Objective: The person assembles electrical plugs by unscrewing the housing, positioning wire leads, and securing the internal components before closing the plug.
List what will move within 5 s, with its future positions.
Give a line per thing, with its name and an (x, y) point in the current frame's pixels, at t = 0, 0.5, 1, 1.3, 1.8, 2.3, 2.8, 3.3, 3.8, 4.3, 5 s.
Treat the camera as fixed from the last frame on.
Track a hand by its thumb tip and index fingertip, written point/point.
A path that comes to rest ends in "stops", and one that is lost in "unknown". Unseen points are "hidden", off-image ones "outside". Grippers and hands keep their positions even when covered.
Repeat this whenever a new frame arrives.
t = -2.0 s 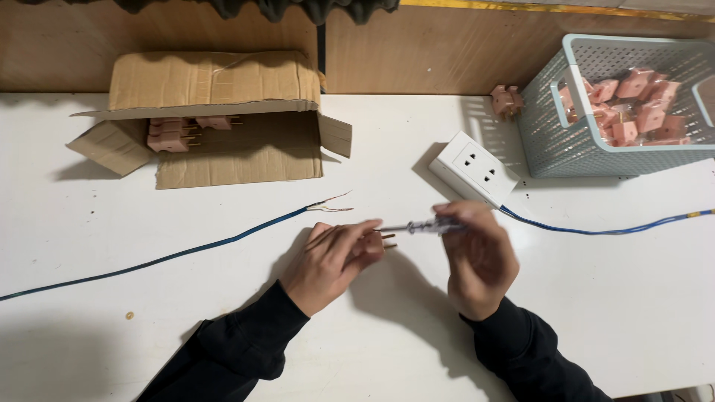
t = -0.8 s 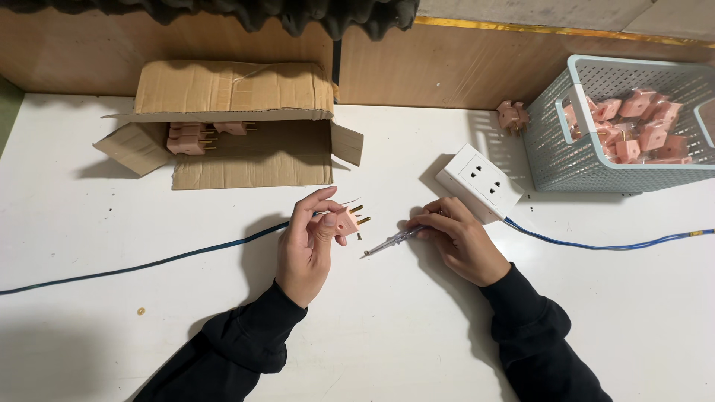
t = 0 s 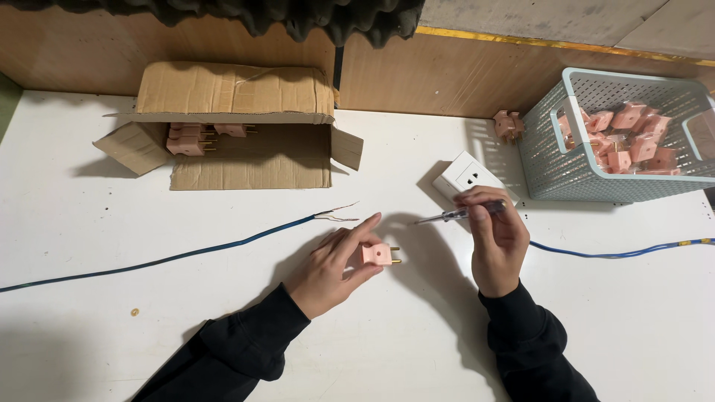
clear-handled tester screwdriver: (458, 213) (390, 242) (398, 251) (426, 241) (410, 245) (426, 239) (439, 220) (448, 225) (455, 228) (435, 247) (451, 229)
pink plug body with brass prongs: (377, 255) (372, 258) (364, 262) (372, 260) (383, 257) (362, 233) (380, 269) (376, 275) (361, 270) (363, 267) (368, 276)
pink plug cover: hidden hidden hidden (392, 249) (388, 277) (388, 277) (421, 235) (437, 226) stops
left hand: (381, 266)/(379, 218) (360, 264)/(370, 212) (371, 268)/(373, 214) (372, 271)/(379, 216) (389, 273)/(383, 241) (369, 249)/(361, 224) (380, 280)/(386, 256) (380, 285)/(371, 259) (367, 285)/(365, 247) (369, 281)/(369, 255) (378, 284)/(367, 268)
right hand: (476, 203)/(464, 199) (361, 266)/(405, 257) (374, 261)/(408, 270) (395, 239)/(396, 251) (388, 237)/(377, 266) (436, 220)/(418, 219) (441, 219)/(429, 207) (455, 231)/(444, 214) (463, 232)/(453, 216) (440, 251)/(429, 229) (456, 230)/(449, 217)

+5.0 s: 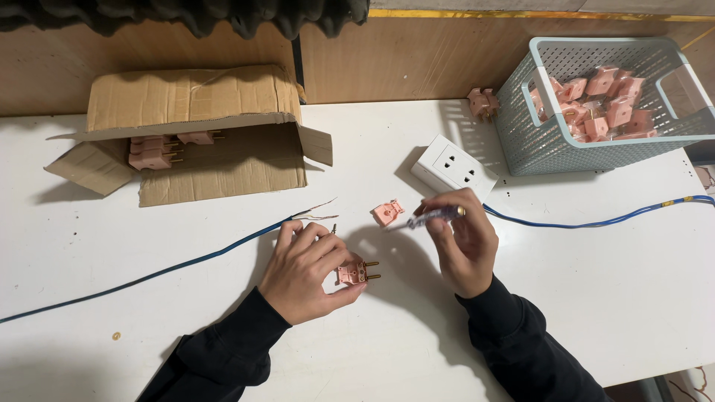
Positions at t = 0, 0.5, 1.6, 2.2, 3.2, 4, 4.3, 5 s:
clear-handled tester screwdriver: (428, 218) (393, 256) (374, 267) (378, 265) (416, 236) (389, 253) (387, 254) (382, 260)
right hand: (432, 218)/(425, 205) (390, 265)/(386, 248) (379, 270)/(361, 247) (391, 271)/(380, 243) (432, 239)/(443, 204) (390, 258)/(396, 236) (387, 260)/(394, 239) (391, 265)/(389, 236)

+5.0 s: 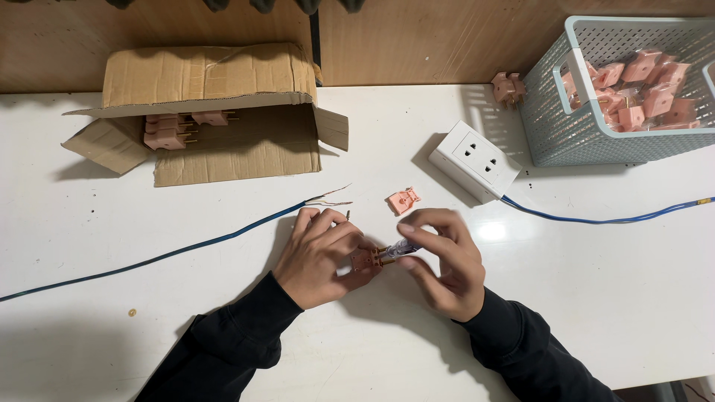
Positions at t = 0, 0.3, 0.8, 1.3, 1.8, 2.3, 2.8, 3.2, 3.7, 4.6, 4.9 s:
clear-handled tester screwdriver: (397, 250) (398, 249) (437, 215) (413, 236) (408, 237) (409, 239) (405, 239) (401, 240) (400, 240) (406, 248) (402, 251)
left hand: (377, 269)/(370, 251) (374, 267)/(370, 250) (376, 214)/(365, 192) (377, 277)/(369, 241) (382, 269)/(363, 250) (379, 267)/(358, 254) (379, 266)/(358, 255) (380, 266)/(355, 258) (380, 267)/(356, 256) (379, 267)/(361, 253) (378, 266)/(361, 251)
right hand: (405, 255)/(405, 226) (406, 253)/(407, 227) (448, 216)/(462, 191) (415, 240)/(426, 218) (419, 238)/(433, 219) (421, 240)/(438, 224) (420, 242)/(429, 224) (414, 247)/(422, 215) (411, 244)/(416, 217) (422, 247)/(431, 230) (407, 256)/(419, 235)

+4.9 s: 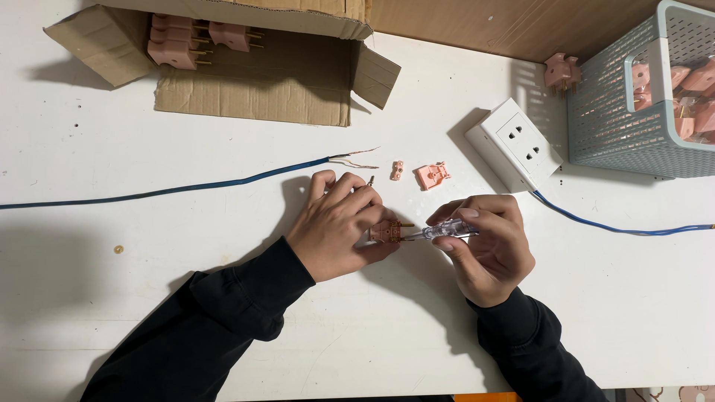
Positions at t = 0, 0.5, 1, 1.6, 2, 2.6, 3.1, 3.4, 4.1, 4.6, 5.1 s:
clear-handled tester screwdriver: (444, 230) (442, 231) (436, 233) (439, 236) (494, 152) (466, 158) stops
blue cable with stripped ends: (192, 188) (192, 188) (192, 188) (192, 188) (192, 188) (181, 202) (192, 202) (192, 203) (174, 206) (164, 211) (151, 217)
brass plug pin: hidden hidden hidden hidden (410, 226) (410, 226) (405, 223) (401, 221) (394, 220) (397, 217) (424, 211)
left hand: (399, 241)/(384, 221) (400, 241)/(381, 224) (399, 242)/(384, 222) (399, 243)/(388, 220) (390, 204)/(374, 168) (351, 177)/(350, 184) (383, 249)/(371, 223) (391, 240)/(370, 223) (385, 214)/(360, 227) (388, 223)/(366, 225) (393, 217)/(382, 230)
right hand: (441, 235)/(462, 215) (440, 237)/(462, 216) (448, 238)/(457, 218) (455, 246)/(454, 214) (514, 170)/(518, 169) (423, 224)/(414, 214) (406, 228)/(400, 218) (411, 225)/(401, 217) (412, 228)/(399, 216) (406, 226)/(400, 215) (426, 214)/(422, 204)

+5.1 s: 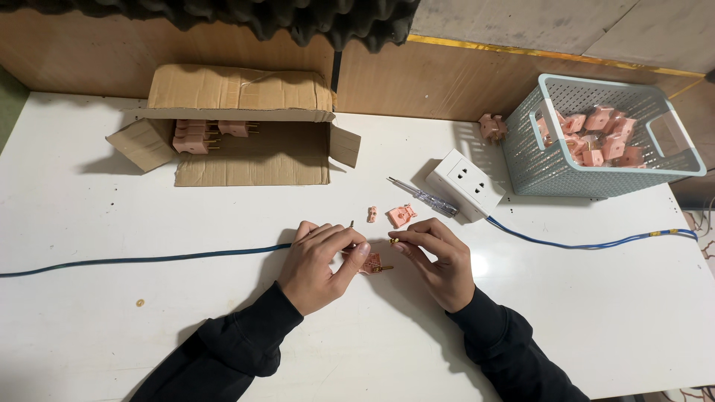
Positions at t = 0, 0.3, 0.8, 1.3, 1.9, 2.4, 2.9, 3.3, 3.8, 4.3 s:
blue cable with stripped ends: (181, 256) (184, 253) (197, 245) (194, 241) (200, 237) (201, 237) (210, 236) (221, 237) stops
brass plug pin: (393, 240) (392, 243) (395, 243) (393, 257) (388, 259) (377, 248) (386, 247) stops
left hand: (367, 246)/(361, 259) (368, 250)/(362, 260) (367, 250)/(361, 258) (364, 242)/(366, 242) (374, 251)/(373, 247) (371, 249)/(369, 245) (370, 248)/(370, 246) (372, 253)/(372, 250) stops
right hand: (396, 243)/(391, 235) (396, 244)/(390, 237) (401, 242)/(395, 237) (394, 257)/(389, 253) (388, 261)/(382, 258) (390, 250)/(384, 245) (391, 251)/(387, 228) (383, 253)/(383, 247) (389, 244)/(390, 242) (401, 243)/(401, 241)

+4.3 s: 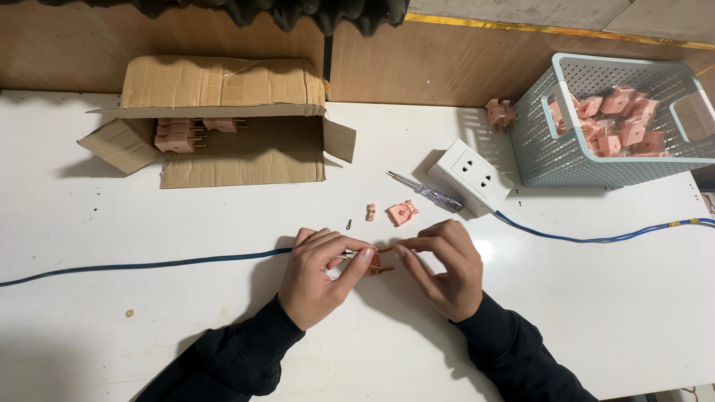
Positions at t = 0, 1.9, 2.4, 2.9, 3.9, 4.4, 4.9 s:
blue cable with stripped ends: (184, 261) (160, 271) (160, 275) (166, 272) (190, 256) (199, 255) (203, 254)
left hand: (372, 253)/(373, 250) (344, 246)/(362, 244) (355, 248)/(359, 246) (367, 254)/(362, 251) (364, 254)/(377, 247) (356, 250)/(371, 235) (360, 256)/(374, 237)

